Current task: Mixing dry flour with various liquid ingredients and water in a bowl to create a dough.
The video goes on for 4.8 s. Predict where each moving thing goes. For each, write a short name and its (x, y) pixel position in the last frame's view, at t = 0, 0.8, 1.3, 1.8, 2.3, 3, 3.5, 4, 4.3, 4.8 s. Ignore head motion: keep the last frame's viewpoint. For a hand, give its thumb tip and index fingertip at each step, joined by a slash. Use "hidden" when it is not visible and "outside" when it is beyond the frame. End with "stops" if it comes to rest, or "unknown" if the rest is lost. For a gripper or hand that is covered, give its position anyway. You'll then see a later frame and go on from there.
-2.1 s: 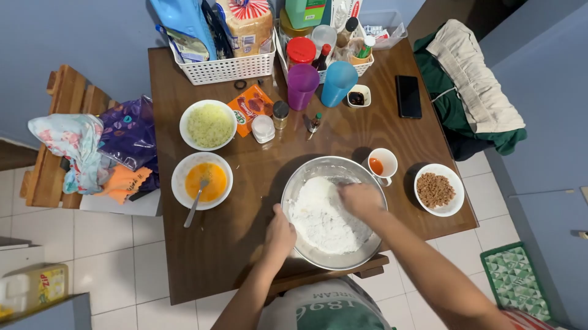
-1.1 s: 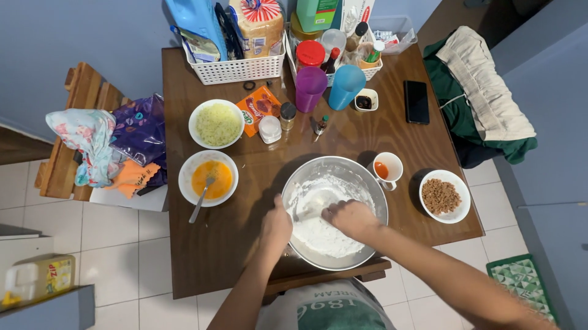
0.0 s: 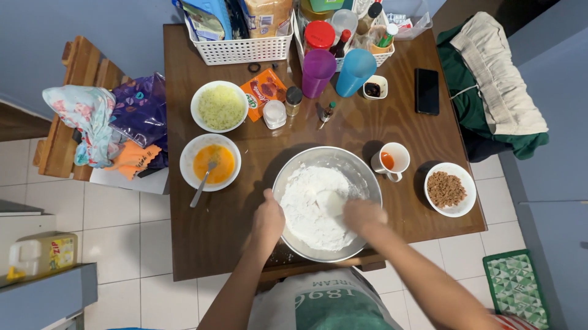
white plastic rice paddle: (340, 206) (321, 210) (318, 214) (321, 205) (329, 204) (360, 208) (353, 215) (346, 209) (330, 218) (331, 192)
left hand: (273, 206)/(268, 194) (274, 212)/(269, 197) (273, 212)/(269, 199) (275, 214)/(269, 201) (275, 214)/(268, 206) (282, 222)/(273, 218) (283, 207)/(272, 206) (285, 218)/(280, 215) (283, 208)/(278, 202) (282, 209)/(272, 200)
right hand: (347, 209)/(354, 212) (322, 214)/(327, 219) (329, 223)/(333, 227) (326, 207)/(336, 216) (336, 206)/(342, 213) (366, 210)/(369, 214) (361, 220)/(362, 224) (354, 221)/(357, 223) (333, 222)/(337, 227) (341, 194)/(344, 205)

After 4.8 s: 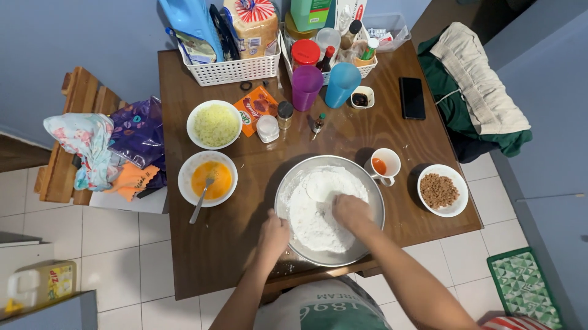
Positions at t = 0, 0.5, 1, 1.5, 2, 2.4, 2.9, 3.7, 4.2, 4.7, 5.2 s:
steel mixing bowl: (330, 211) (334, 215) (330, 207) (327, 206) (326, 208) (325, 205) (330, 210) (344, 210) (352, 211) (338, 204) (336, 205)
white plastic rice paddle: (328, 198) (326, 201) (330, 207) (328, 201) (331, 211) (343, 214) (330, 211) (330, 198) (330, 208) (357, 204) (362, 185)
left hand: (281, 219)/(271, 211) (287, 223)/(280, 219) (286, 225)/(280, 224) (285, 228)/(276, 223) (284, 227)/(277, 226) (278, 209)/(265, 203) (291, 235)/(283, 226) (293, 200)/(287, 194) (301, 216)/(298, 215) (287, 194)/(286, 195) (293, 223)/(280, 211)
right hand: (338, 199)/(342, 209) (338, 206)/(339, 212) (336, 211)/(341, 219) (336, 203)/(339, 209) (341, 212)/(342, 218) (345, 215)/(355, 222) (332, 217)/(342, 219) (333, 197)/(342, 205) (336, 203)/(344, 211) (358, 204)/(368, 206) (372, 186)/(377, 190)

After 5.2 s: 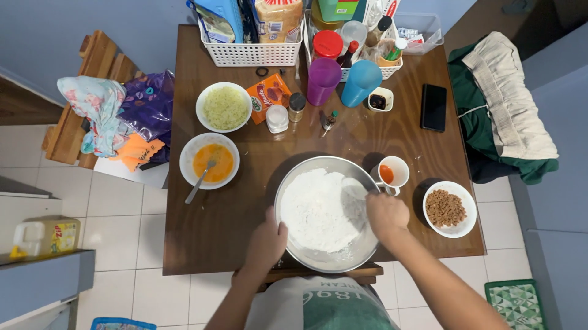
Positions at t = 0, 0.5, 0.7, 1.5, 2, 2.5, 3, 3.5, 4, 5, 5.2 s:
white plastic rice paddle: (362, 196) (343, 206) (347, 221) (354, 228) stops
white mug: (392, 172) (392, 172) (392, 172) (387, 172) (364, 193) (346, 204) (344, 206) (346, 207) (347, 207) (363, 198) (381, 189)
left hand: (282, 224)/(272, 209) (278, 217)/(265, 196) (276, 216)/(266, 197) (275, 218)/(266, 207) (273, 216)/(265, 201) (273, 218)/(269, 200) (273, 218)/(268, 200) (272, 219)/(269, 200) (272, 220)/(268, 200) (273, 216)/(266, 205) (275, 216)/(268, 208)
right hand: (370, 200)/(375, 205) (343, 208)/(351, 215) (348, 223)/(357, 216) (393, 188)/(383, 192) (376, 215)/(370, 224) (351, 225)/(354, 226) (349, 227)/(354, 223) (348, 229)/(352, 224) (349, 229)/(354, 225) (379, 216)/(370, 224) (395, 209)/(382, 215)

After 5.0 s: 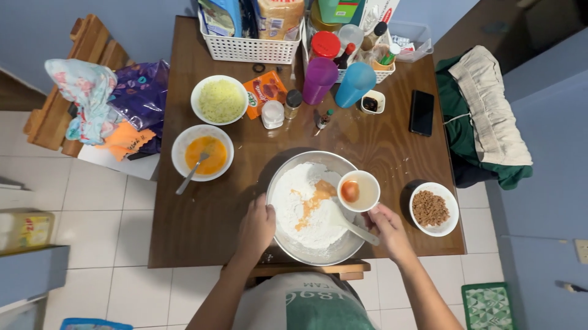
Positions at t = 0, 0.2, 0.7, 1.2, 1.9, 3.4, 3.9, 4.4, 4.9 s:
white plastic rice paddle: (350, 226) (350, 226) (350, 226) (350, 226) (342, 225) (355, 194) (323, 195) (352, 175) (329, 175)
white mug: (358, 192) (376, 183) (386, 156) (379, 158) stops
left hand: (270, 206)/(263, 196) (273, 205)/(265, 197) (272, 215)/(268, 205) (277, 216)/(270, 211) (272, 224)/(270, 209) (272, 211)/(266, 198) (276, 205)/(269, 191) (271, 201)/(267, 190) (271, 189)/(270, 189)
right hand: (373, 210)/(364, 217) (389, 203)/(376, 209) (391, 173)/(385, 179) (384, 173)/(378, 179) (346, 235)/(348, 223) (364, 201)/(364, 202) (332, 200)/(328, 191) (369, 187)/(367, 183) (339, 181)/(337, 175)

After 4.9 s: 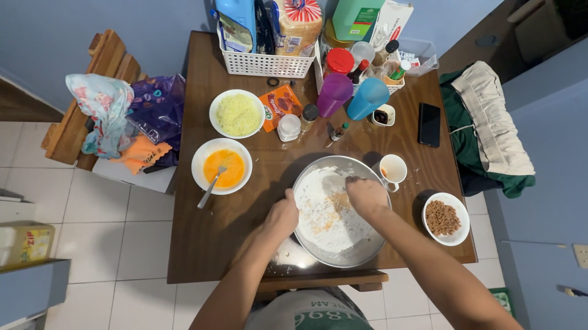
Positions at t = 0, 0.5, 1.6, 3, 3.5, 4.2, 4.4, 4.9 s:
white plastic rice paddle: (342, 183) (346, 206) (319, 217) hidden hidden hidden (356, 215) (356, 215)
light blue plastic jug: (236, 18) (236, 18) (236, 18) outside outside outside (320, 117) (405, 277)
dark blue screw cap: hidden hidden hidden outside outside outside (337, 44) (419, 226)
left hand: (290, 198)/(288, 199) (293, 202)/(287, 187) (287, 194)/(287, 187) (225, 164)/(222, 151) (230, 162)/(228, 150) (212, 147)/(212, 135) (255, 114)/(256, 92) (429, 242)/(411, 216)
right hand: (357, 189)/(354, 184) (361, 206)/(358, 199) (340, 224)/(330, 214) outside outside outside (359, 86)/(354, 92) (426, 253)/(423, 253)

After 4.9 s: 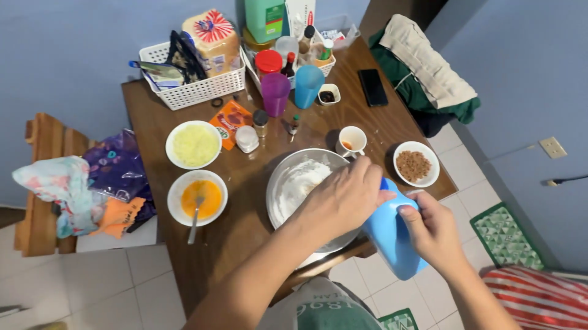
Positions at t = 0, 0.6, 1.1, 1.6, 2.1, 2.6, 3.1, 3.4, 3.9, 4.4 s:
light blue plastic jug: (395, 234) (407, 230) (402, 235) (399, 237) (402, 237) (406, 235) stops
dark blue screw cap: (382, 186) (379, 192) (317, 187) (291, 204) stops
left hand: (394, 197)/(374, 179) (381, 210)/(380, 174) (309, 184)/(324, 181) (278, 199)/(300, 196) stops
right hand: (402, 207)/(401, 207) (401, 207)/(404, 203) (389, 213)/(395, 207) (382, 215)/(391, 206) stops

